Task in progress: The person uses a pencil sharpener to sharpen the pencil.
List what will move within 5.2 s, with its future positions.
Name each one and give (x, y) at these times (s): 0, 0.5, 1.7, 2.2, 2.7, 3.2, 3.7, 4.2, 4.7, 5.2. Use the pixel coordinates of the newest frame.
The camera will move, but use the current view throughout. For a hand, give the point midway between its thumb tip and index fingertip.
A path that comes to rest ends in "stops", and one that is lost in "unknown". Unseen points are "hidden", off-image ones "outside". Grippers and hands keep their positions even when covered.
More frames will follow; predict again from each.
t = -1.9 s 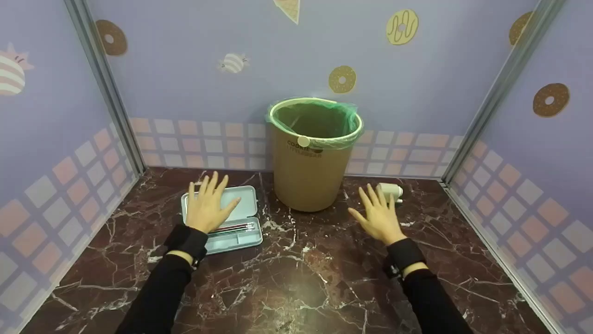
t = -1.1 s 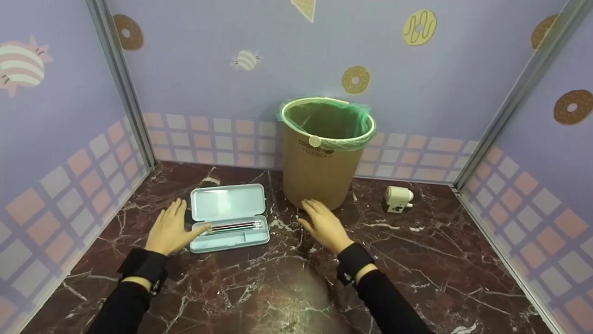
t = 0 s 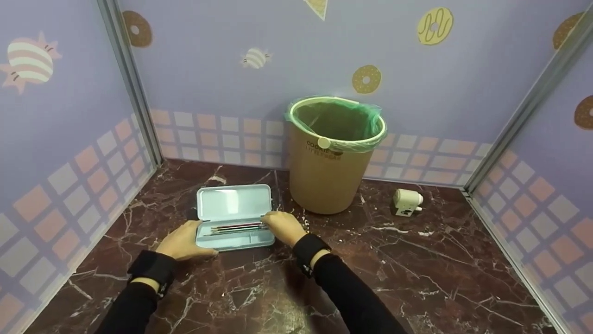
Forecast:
red pencil: (240, 225) (240, 225) (239, 225) (240, 225) (240, 224) (242, 226) (257, 224) (279, 226) (315, 224) (345, 224)
right hand: (262, 220) (263, 219) (264, 221) (264, 221) (263, 219) (266, 220) (279, 225) (297, 231) (329, 236) (353, 241)

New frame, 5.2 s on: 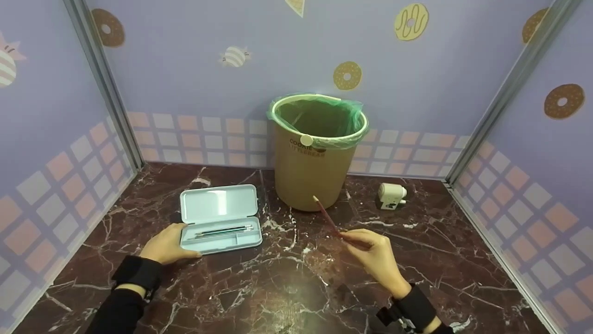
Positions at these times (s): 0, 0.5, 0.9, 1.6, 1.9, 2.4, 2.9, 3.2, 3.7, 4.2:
red pencil: (330, 220) (336, 220) (336, 218) (329, 217) (328, 218) (326, 223) (327, 223) (325, 225) (310, 245) (287, 250)
left hand: (194, 238) (192, 237) (208, 223) (304, 221) (323, 224) (325, 229) (326, 229) (324, 232) (310, 243) (295, 245)
right hand: (338, 237) (345, 238) (344, 237) (337, 237) (336, 238) (332, 243) (329, 244) (328, 246) (334, 238) (333, 239)

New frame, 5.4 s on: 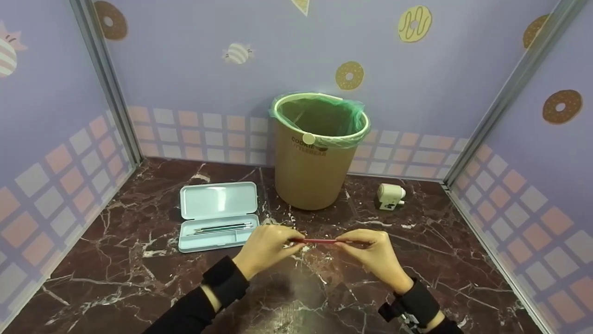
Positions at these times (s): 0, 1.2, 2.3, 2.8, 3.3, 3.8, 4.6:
red pencil: (296, 240) (294, 242) (287, 248) (284, 248) (283, 249) (282, 249) (277, 249)
white hand-crank pencil sharpener: (391, 196) (391, 196) (389, 195) (390, 195) (389, 197) (387, 198) (359, 220)
left hand: (300, 239) (282, 240) (277, 246) (274, 245) (272, 246) (271, 247) (268, 247)
right hand: (334, 240) (357, 231) (394, 193) (395, 192) (393, 193) (390, 194) (361, 216)

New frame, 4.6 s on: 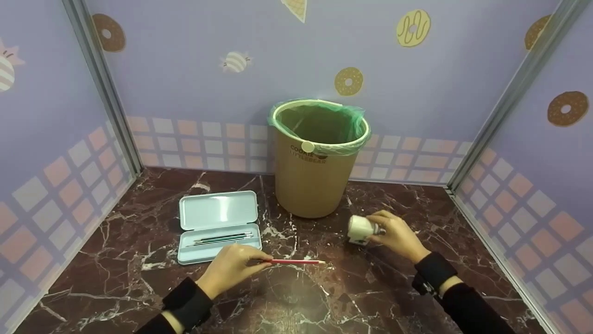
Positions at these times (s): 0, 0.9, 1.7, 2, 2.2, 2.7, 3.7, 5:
white hand-crank pencil sharpener: (361, 229) (337, 270) (326, 274) (325, 275) stops
left hand: (268, 258) (264, 261) (265, 265) (264, 266) (264, 266) (265, 265) (277, 266) (278, 264)
right hand: (363, 224) (339, 264) (329, 267) (327, 267) stops

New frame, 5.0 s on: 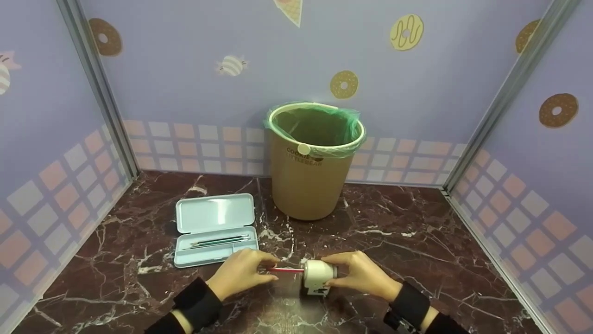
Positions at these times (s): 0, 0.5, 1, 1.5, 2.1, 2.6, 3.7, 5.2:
white hand-crank pencil sharpener: (318, 276) (305, 275) (299, 277) stops
left hand: (275, 267) (290, 268) (289, 279) stops
right hand: (320, 268) (306, 268) (296, 270) (296, 271) (296, 269) (301, 269) (311, 283) (315, 294)

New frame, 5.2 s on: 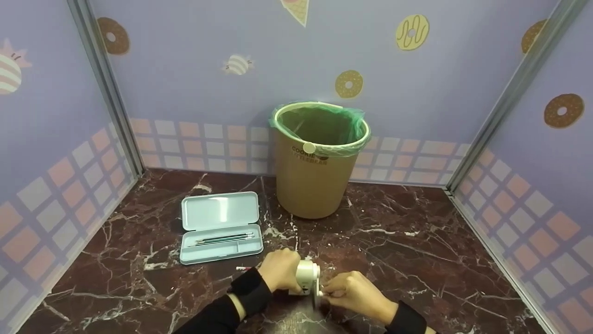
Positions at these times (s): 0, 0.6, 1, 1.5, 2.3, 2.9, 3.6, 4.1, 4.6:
right hand: (320, 292) (324, 290) (328, 280) (327, 271) (326, 259) (325, 254) (322, 254) (323, 262) (321, 268)

